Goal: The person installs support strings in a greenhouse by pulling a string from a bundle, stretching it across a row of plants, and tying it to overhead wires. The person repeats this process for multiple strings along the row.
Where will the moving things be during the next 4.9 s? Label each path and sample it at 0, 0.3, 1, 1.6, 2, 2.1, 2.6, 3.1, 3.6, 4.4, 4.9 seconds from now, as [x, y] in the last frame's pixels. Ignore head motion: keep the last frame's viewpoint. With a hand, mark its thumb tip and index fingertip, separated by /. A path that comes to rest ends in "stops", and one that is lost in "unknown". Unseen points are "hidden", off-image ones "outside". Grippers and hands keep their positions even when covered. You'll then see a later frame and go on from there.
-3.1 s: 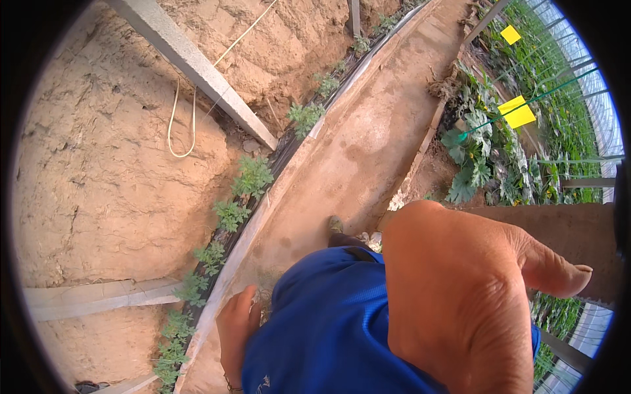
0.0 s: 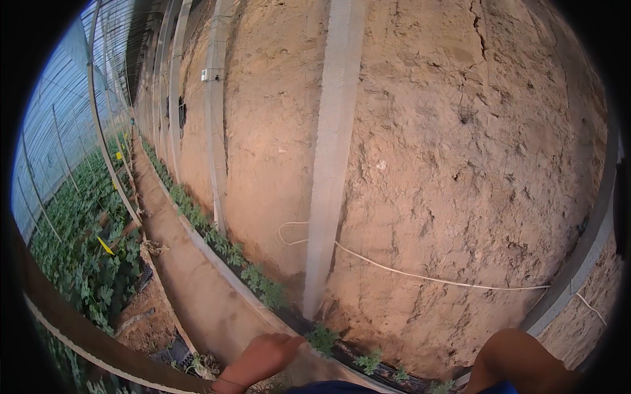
bundle of green strings: [268, 384] [261, 359] [221, 301] [202, 264] [208, 274] [209, 275] [205, 266] [190, 270] [184, 287] [195, 328] [225, 369]
left hand: [294, 354]/[302, 341] [279, 326]/[285, 314] [199, 251]/[203, 244] [195, 245]/[200, 238] [202, 255]/[207, 248] [203, 257]/[208, 249] [206, 253]/[211, 245] [216, 252]/[219, 244] [214, 253]/[218, 244] [241, 273]/[244, 262] [306, 332]/[306, 302]

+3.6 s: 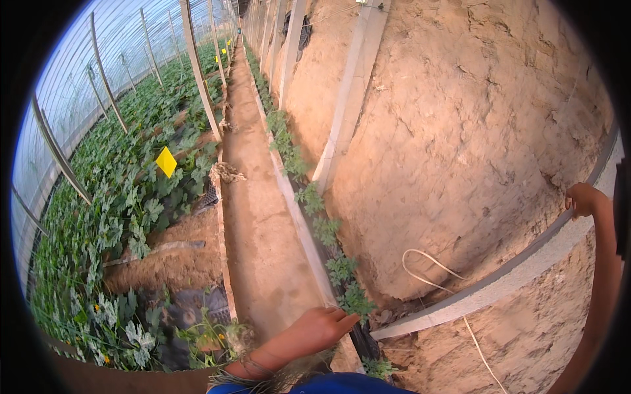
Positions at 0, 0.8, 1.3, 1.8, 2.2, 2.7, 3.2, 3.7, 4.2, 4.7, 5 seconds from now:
bundle of green strings: [281, 376] outside outside outside outside outside outside outside outside hidden hidden
thin green string: hidden hidden outside outside outside [416, 385] outside outside [548, 393] hidden hidden
left hand: [343, 330]/[354, 319] [379, 388]/[391, 378] outside outside outside outside outside outside outside outside outside
right hand: [576, 221]/[571, 208] [483, 353]/[488, 346] outside outside [414, 381]/[415, 380] [421, 385]/[426, 378] unknown

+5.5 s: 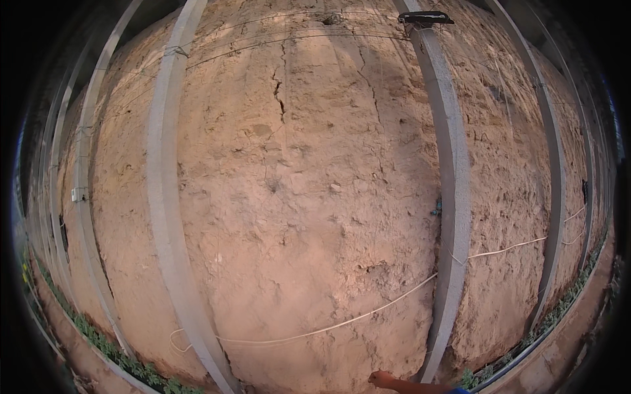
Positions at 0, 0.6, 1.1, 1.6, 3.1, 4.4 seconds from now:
left hand: outside outside/[204, 387] [176, 380]/[180, 375] [167, 372]/[171, 370] [161, 375]/[165, 372] [134, 374]/[136, 369]
right hand: [366, 381]/[368, 382] outside outside unknown

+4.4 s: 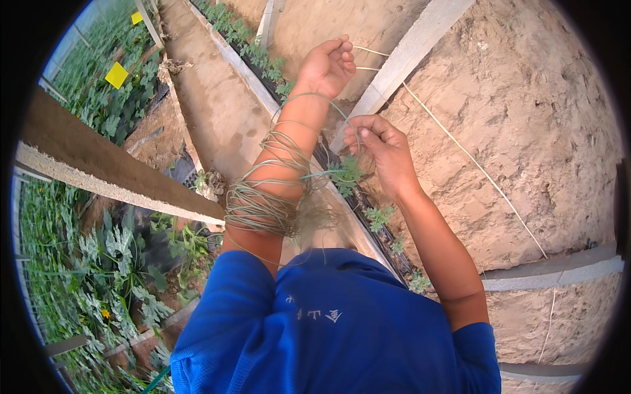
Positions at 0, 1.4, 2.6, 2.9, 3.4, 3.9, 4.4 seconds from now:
bundle of green strings: [268, 205] [277, 192] [313, 105] [305, 103] [317, 137] [275, 158] [255, 179]
thin green string: hidden hidden hidden hidden [332, 115] [409, 145] [424, 254]
left hand: [338, 41]/[345, 39] [357, 104]/[356, 106] [259, 51]/[324, 29] [254, 65]/[316, 32] [284, 66]/[333, 62] [238, 74]/[251, 90] [208, 101]/[213, 108]
right hand: [362, 127]/[351, 122] [324, 256]/[312, 248] [401, 102]/[398, 90] [325, 121]/[331, 111] [354, 123]/[351, 123] [478, 170]/[475, 178] [509, 287]/[505, 291]

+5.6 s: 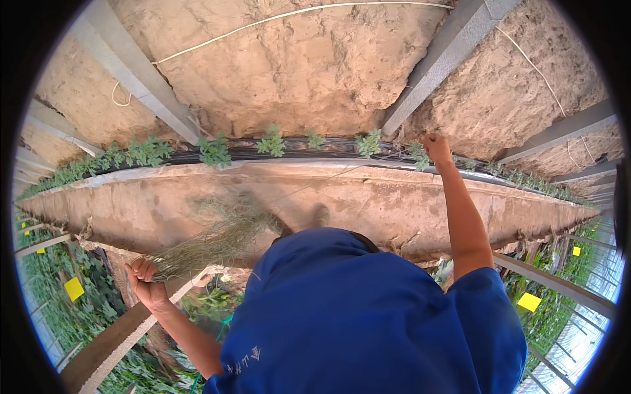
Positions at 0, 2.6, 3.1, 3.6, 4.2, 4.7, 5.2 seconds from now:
bundle of green strings: [202, 248] hidden hidden outside hidden hidden hidden
thin green string: [380, 160] outside hidden hidden hidden hidden hidden
right hand: [420, 137]/[420, 143] outside unknown

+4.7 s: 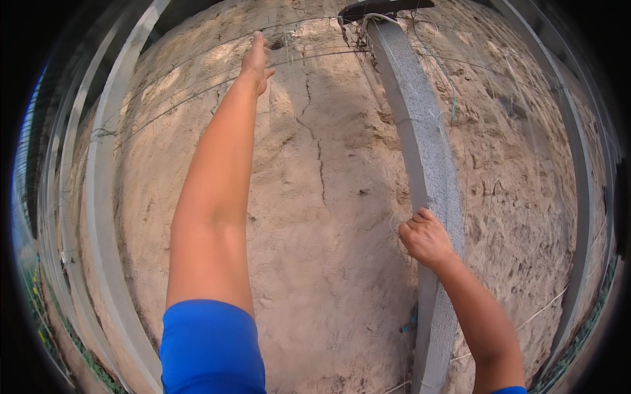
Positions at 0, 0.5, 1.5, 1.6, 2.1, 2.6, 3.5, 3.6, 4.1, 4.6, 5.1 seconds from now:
thin green string: [397, 234] [396, 231] [401, 235] [404, 234] [406, 224] [255, 272] [259, 280] [259, 279] [253, 273] [256, 278] [224, 244]
thin green string: hidden hidden [180, 272] [180, 272] [176, 277] [168, 253] [199, 291] [183, 268] [160, 266] stops
left hand: [259, 31]/[264, 41] [269, 8]/[273, 22] [334, 17]/[325, 19] [318, 39]/[308, 34] [164, 151]/[151, 144] [168, 141]/[157, 132] [175, 84]/[165, 75] [164, 90]/[156, 81] [251, 281]/[244, 277] [245, 268]/[247, 276] [166, 156]/[172, 160]
right hand: [408, 234]/[411, 236] [408, 237]/[410, 238] [409, 233]/[412, 236] [410, 231]/[413, 234] [388, 227]/[388, 225] [257, 264]/[247, 255] [264, 271]/[252, 259] [263, 272]/[251, 259] [262, 271]/[252, 257] [258, 273]/[254, 254] [254, 273]/[253, 252]

